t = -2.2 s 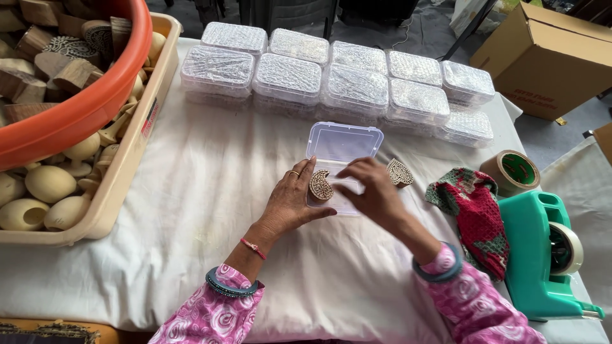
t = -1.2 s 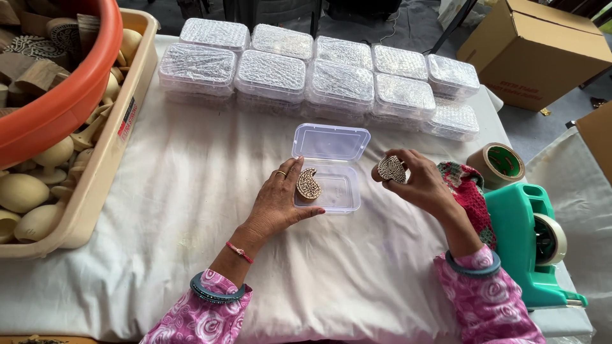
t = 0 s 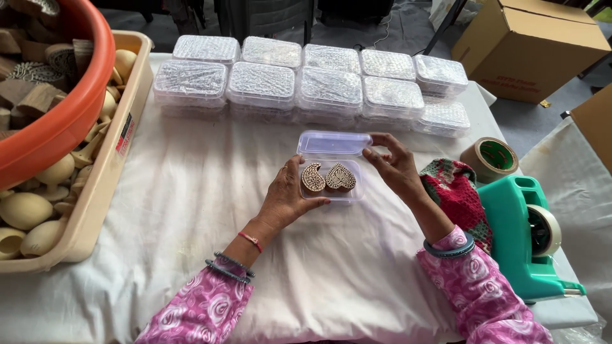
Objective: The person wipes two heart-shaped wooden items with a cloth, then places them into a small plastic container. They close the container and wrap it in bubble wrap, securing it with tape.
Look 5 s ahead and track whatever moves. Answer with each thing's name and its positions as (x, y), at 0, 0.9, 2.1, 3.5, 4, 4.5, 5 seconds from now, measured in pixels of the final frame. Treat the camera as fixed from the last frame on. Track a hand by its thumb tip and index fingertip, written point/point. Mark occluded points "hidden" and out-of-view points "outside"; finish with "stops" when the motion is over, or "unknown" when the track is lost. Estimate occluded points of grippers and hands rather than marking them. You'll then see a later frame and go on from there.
left hand: (329, 204)/(301, 156) (306, 174)/(317, 176) (315, 201)/(319, 178) (314, 197)/(317, 177) (321, 193)/(313, 168) (308, 184)/(296, 160) (316, 211)/(314, 177)
right hand: (364, 153)/(367, 132) (357, 198)/(357, 179) (356, 200)/(355, 179) (356, 200)/(354, 179) (354, 202)/(364, 153) (352, 205)/(363, 154) (407, 260)/(405, 222)

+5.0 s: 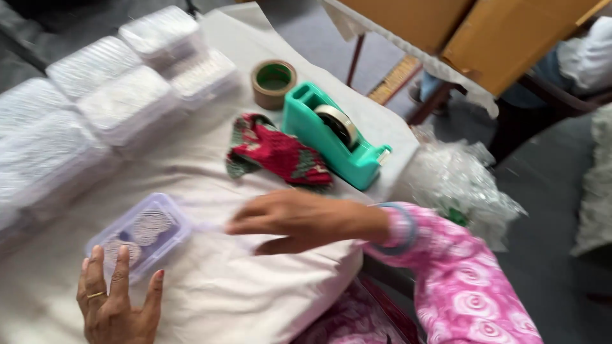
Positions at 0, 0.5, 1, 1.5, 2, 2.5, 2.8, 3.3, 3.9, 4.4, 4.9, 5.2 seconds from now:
bubble wrap sheet: (449, 177) (449, 177) (440, 182) (477, 169) (482, 180) (487, 170) (498, 191) (555, 298) (156, 337) outside outside (166, 326)
left hand: (161, 273)/(122, 250) (156, 280)/(125, 256) (155, 281)/(124, 256) (217, 275)/(192, 241) (435, 253)/(425, 188) (423, 209)/(431, 198) (417, 203)/(416, 197) (428, 277)/(410, 233) (113, 335)/(116, 309) (153, 293)/(59, 275) (107, 295)/(99, 282) (18, 319)/(57, 304)
right hand: (259, 255)/(224, 232) (429, 188)/(435, 163) (465, 147)/(471, 146) (559, 136)/(552, 143) (538, 148)/(525, 161) (548, 153)/(544, 161) unknown

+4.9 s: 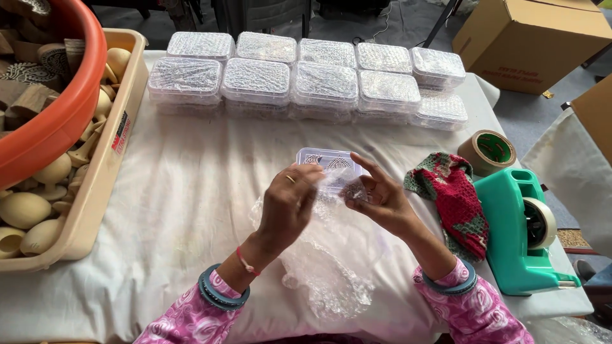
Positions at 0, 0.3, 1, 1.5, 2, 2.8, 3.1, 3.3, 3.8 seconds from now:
bubble wrap sheet: (320, 239) (332, 229) (326, 201) (324, 226) (329, 227) (327, 267) (320, 269) (313, 272) (285, 272)
left hand: (320, 185)/(325, 174) (277, 158)/(288, 167) (245, 152)/(254, 164) (364, 194)/(354, 160) (332, 162)/(327, 167) (340, 177)/(336, 178) (348, 185)/(334, 193) (335, 171)/(324, 184) (212, 127)/(212, 143)
right hand: (350, 203)/(353, 155) (364, 191)/(361, 172) (398, 165)/(397, 165) (378, 185)/(378, 180) (373, 203)/(363, 183) (351, 195)/(351, 182) (337, 206)/(341, 207) (327, 210)/(338, 214) (298, 270)/(307, 258)

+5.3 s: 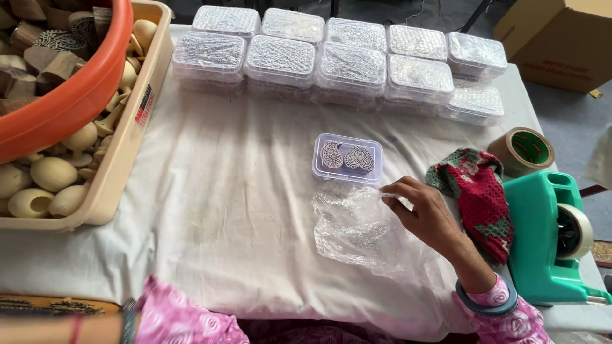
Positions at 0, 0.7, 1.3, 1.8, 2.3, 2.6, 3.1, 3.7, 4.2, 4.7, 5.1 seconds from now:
bubble wrap sheet: (359, 227) (383, 216) (373, 188) (349, 187) (342, 186) (343, 184) (347, 185) (348, 189) (361, 194) (354, 198) (347, 184)
right hand: (384, 201)/(381, 193) (425, 154)/(421, 156) (455, 137)/(447, 143) (403, 131)/(400, 137) (405, 175)/(417, 184) (410, 193)/(415, 202) (411, 169)/(409, 174) (401, 219)/(404, 188) (435, 278)/(427, 270) (404, 259)/(412, 252) (403, 209)/(403, 205)

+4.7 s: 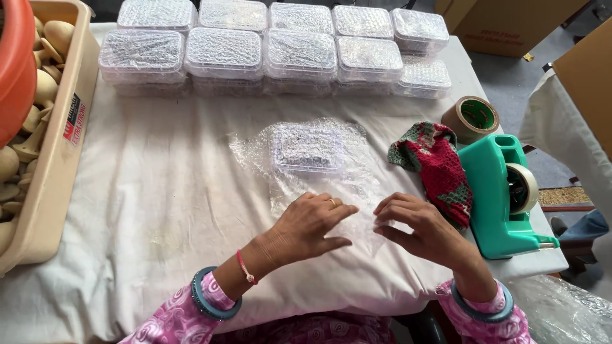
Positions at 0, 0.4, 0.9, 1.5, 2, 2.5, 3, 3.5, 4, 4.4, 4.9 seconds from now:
bubble wrap sheet: (320, 180) (311, 167) (327, 156) (310, 164) (308, 197) (314, 179) (300, 171) (303, 166) (310, 159) (307, 163) (315, 164)
left hand: (352, 247)/(353, 210) (336, 207)/(324, 201) (276, 165)/(270, 157) (275, 195)/(276, 184) (261, 178)/(234, 152) (245, 158)/(246, 123) (288, 142)/(269, 108) (298, 205)/(283, 136) (270, 191)/(262, 127) (301, 160)/(289, 111) (310, 184)/(302, 117)
right hand: (374, 232)/(380, 224) (368, 184)/(367, 179) (397, 140)/(399, 131) (358, 204)/(335, 168) (339, 130)/(342, 110) (374, 122)/(374, 125) (379, 157)/(385, 162) (341, 112)/(350, 105) (369, 120)/(378, 103) (315, 139)/(311, 113) (324, 185)/(331, 120)

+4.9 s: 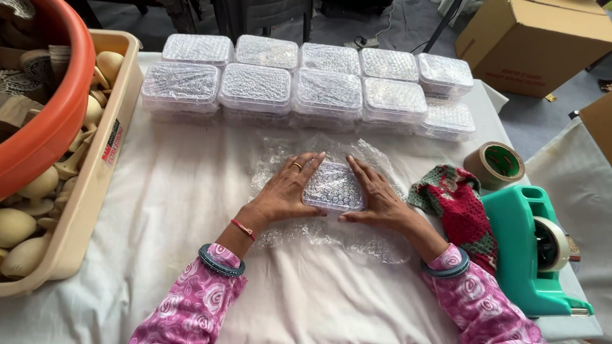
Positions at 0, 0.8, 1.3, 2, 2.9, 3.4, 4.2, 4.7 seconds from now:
paisley-shaped carved wooden block: hidden (311, 199) (314, 184) hidden hidden hidden hidden hidden
bubble wrap sheet: (332, 199) (331, 183) (335, 181) (333, 175) (318, 166) stops
left hand: (326, 219)/(323, 152) (299, 163)/(301, 155) (275, 167)/(268, 137) (324, 244)/(323, 188) (260, 160)/(256, 166) (327, 202)/(318, 166) (328, 202)/(315, 163) (327, 201)/(314, 160)
right hand: (340, 221)/(351, 156) (376, 163)/(363, 179) (396, 179)/(392, 154) (338, 217)/(340, 207) (339, 185)/(342, 164) (346, 179)/(344, 165) (344, 191)/(350, 189) (346, 180)/(350, 173)

